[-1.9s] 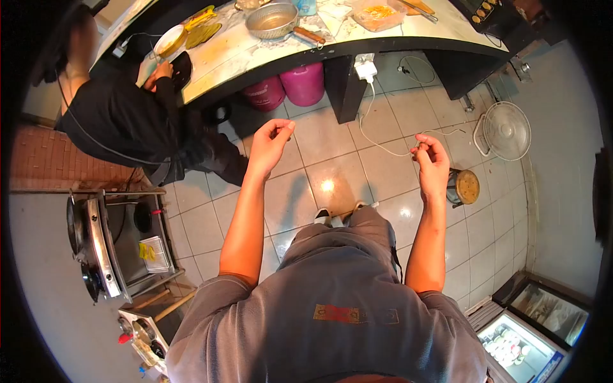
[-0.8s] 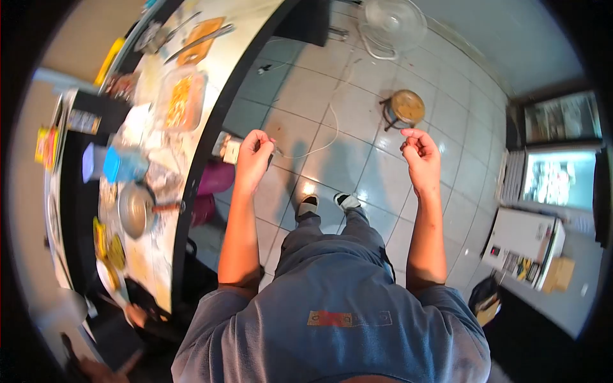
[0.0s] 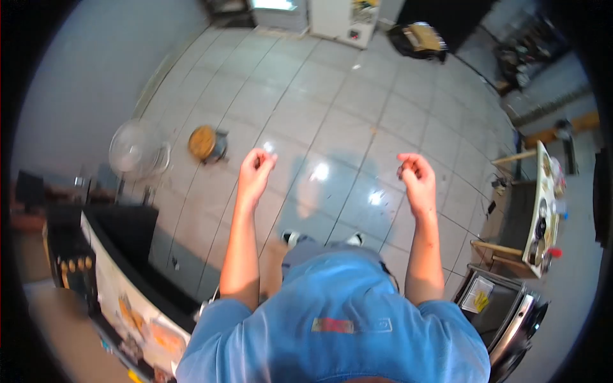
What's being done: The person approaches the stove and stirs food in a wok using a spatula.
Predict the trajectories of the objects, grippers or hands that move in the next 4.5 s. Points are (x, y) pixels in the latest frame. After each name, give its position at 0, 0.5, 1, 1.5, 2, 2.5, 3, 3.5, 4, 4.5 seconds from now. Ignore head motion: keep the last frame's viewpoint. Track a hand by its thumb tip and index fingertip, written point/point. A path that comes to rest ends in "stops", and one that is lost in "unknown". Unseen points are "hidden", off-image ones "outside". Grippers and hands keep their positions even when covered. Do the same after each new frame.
pale vegetable strip: hidden hidden hidden hidden hidden (521, 290) (521, 290) (525, 289) (550, 302) (542, 321)
left hand: (275, 157)/(269, 161) (439, 147)/(434, 146) (510, 147)/(507, 144) (529, 194)/(528, 191) (544, 253)/(544, 251) (539, 286)/(537, 285) (521, 288)/(522, 287) (527, 287)/(525, 286) (551, 302)/(550, 302) (555, 300)/(553, 299)
right hand: (403, 168)/(400, 156) (499, 202)/(503, 197) (521, 227)/(525, 225) (521, 267)/(524, 267) (521, 314)/(525, 313) (527, 325)/(527, 327) (526, 334)/(526, 335) (532, 335)/(533, 334) (532, 326)/(527, 332) (533, 331)/(532, 335)

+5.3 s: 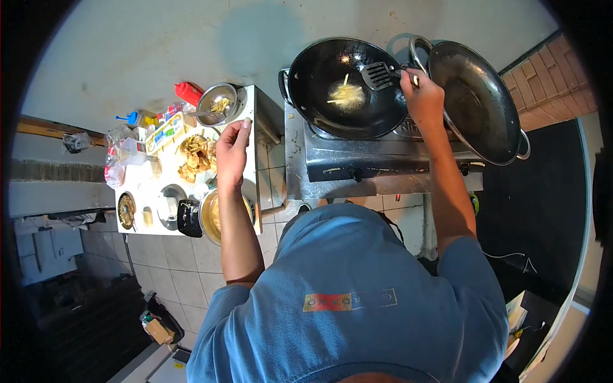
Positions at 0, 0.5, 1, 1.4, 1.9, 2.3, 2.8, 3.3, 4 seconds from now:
slotted metal spatula: (391, 75) (371, 68) (378, 95) (370, 116) (363, 109) (364, 94) (364, 89) (372, 75) (371, 77)
left hand: (248, 120)/(252, 123) (242, 135)/(247, 137) (256, 123)/(260, 124) (267, 111)/(270, 113) (267, 108)/(270, 110) (249, 115)/(253, 116) (251, 113)/(255, 113) (247, 116)/(252, 118) (257, 119)/(260, 120)
right hand: (403, 71)/(409, 69) (383, 66)/(388, 61) (389, 102)/(396, 90) (376, 143)/(383, 127) (368, 122)/(377, 114) (372, 87)/(376, 80) (371, 81)/(374, 85) (381, 66)/(383, 70) (384, 76)/(383, 77)

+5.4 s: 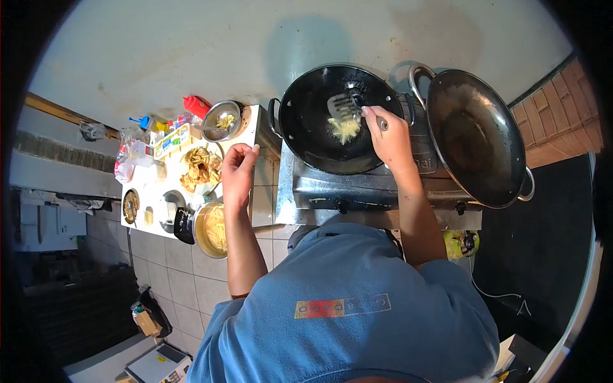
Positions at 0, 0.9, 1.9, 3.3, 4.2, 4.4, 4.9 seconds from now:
slotted metal spatula: (357, 110) (365, 115) (363, 121) (373, 121) (359, 167) (367, 188) (388, 199)
left hand: (256, 146)/(252, 149) (265, 153)/(262, 154) (265, 155)/(264, 156) (272, 166)/(274, 172) (257, 237)/(259, 241) (278, 242)/(278, 247) (345, 214)/(338, 217)
right hand: (368, 109)/(369, 110) (379, 115)/(380, 115) (379, 120)/(378, 121) (386, 129)/(385, 128) (365, 194)/(365, 190) (370, 205)/(371, 200) (387, 210)/(387, 200)

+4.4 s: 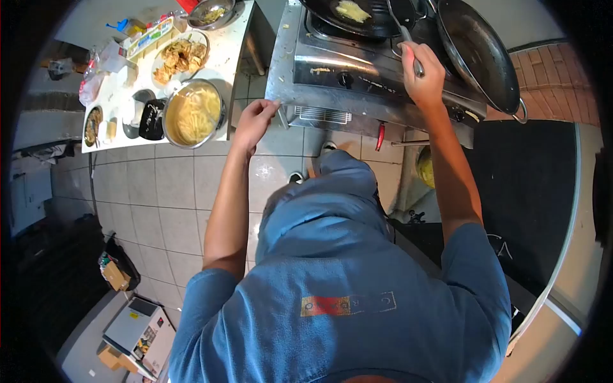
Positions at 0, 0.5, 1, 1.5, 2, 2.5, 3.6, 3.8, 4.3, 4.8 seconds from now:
slotted metal spatula: (400, 29) (423, 40) (419, 51) (421, 53) (420, 35) (407, 25) outside outside outside outside
left hand: (279, 99)/(276, 108) (350, 89)/(339, 96) (350, 77)/(337, 79) (348, 75)/(337, 78) (330, 78)/(319, 87) (275, 46)/(272, 61) outside outside outside outside
right hand: (402, 46)/(403, 42) (422, 50)/(420, 44) (419, 59)/(418, 50) (420, 60)/(419, 51) (426, 56)/(425, 50) (418, 40)/(418, 37) outside outside outside (414, 9)/(412, 3)

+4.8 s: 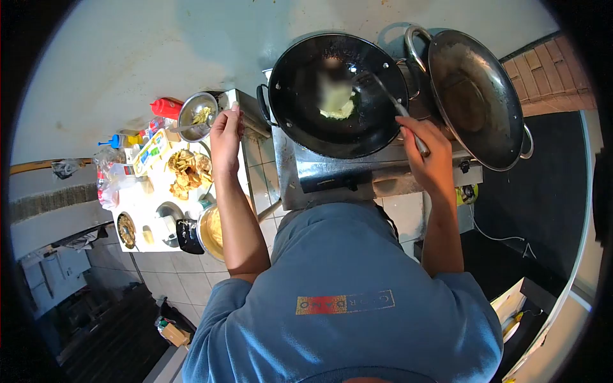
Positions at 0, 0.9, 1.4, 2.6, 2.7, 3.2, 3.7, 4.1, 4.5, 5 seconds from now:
slotted metal spatula: (393, 101) (349, 92) (354, 107) (353, 101) (368, 97) (357, 105) (356, 93) (341, 100) (338, 111) (338, 120)
left hand: (235, 102)/(242, 113) (237, 115)/(242, 124) (239, 111)/(245, 122) (228, 105)/(233, 116) (228, 108)/(231, 118) (229, 111)/(233, 122) (233, 116)/(236, 123) (234, 115)/(237, 124) (232, 116)/(235, 124) (225, 124)/(227, 133)
right hand: (406, 131)/(403, 120) (369, 108)/(367, 99) (365, 121)/(365, 114) (370, 111)/(368, 106) (375, 107)/(375, 102) (369, 111)/(369, 106) (368, 106)/(370, 100) (357, 120)/(358, 113) (351, 127)/(351, 120) (391, 113)/(380, 120)

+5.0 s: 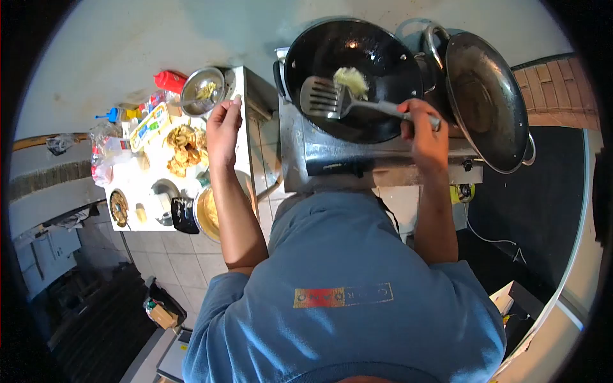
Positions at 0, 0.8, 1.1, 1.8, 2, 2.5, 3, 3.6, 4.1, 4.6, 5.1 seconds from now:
slotted metal spatula: (359, 103) (181, 85) (185, 106) (181, 106) (183, 113) (188, 105) (175, 113) (313, 67) (387, 80) (402, 83) (394, 83)
left hand: (238, 96)/(239, 106) (152, 193)/(158, 195) (152, 218)/(159, 219) (152, 227)/(158, 227) (153, 224)/(159, 226) (152, 220)/(159, 222) (152, 210)/(159, 212) (185, 132)/(189, 139) (254, 96)/(257, 104) (252, 113)/(257, 123) (255, 115)/(260, 123)
right hand: (413, 102)/(400, 108) (198, 106)/(199, 99) (191, 113)/(189, 109) (183, 110)/(184, 106) (186, 115)/(187, 112) (191, 105)/(191, 102) (183, 117)/(187, 114) (366, 85)/(352, 83) (398, 93)/(399, 89) (411, 87)/(409, 84) (408, 94)/(405, 87)

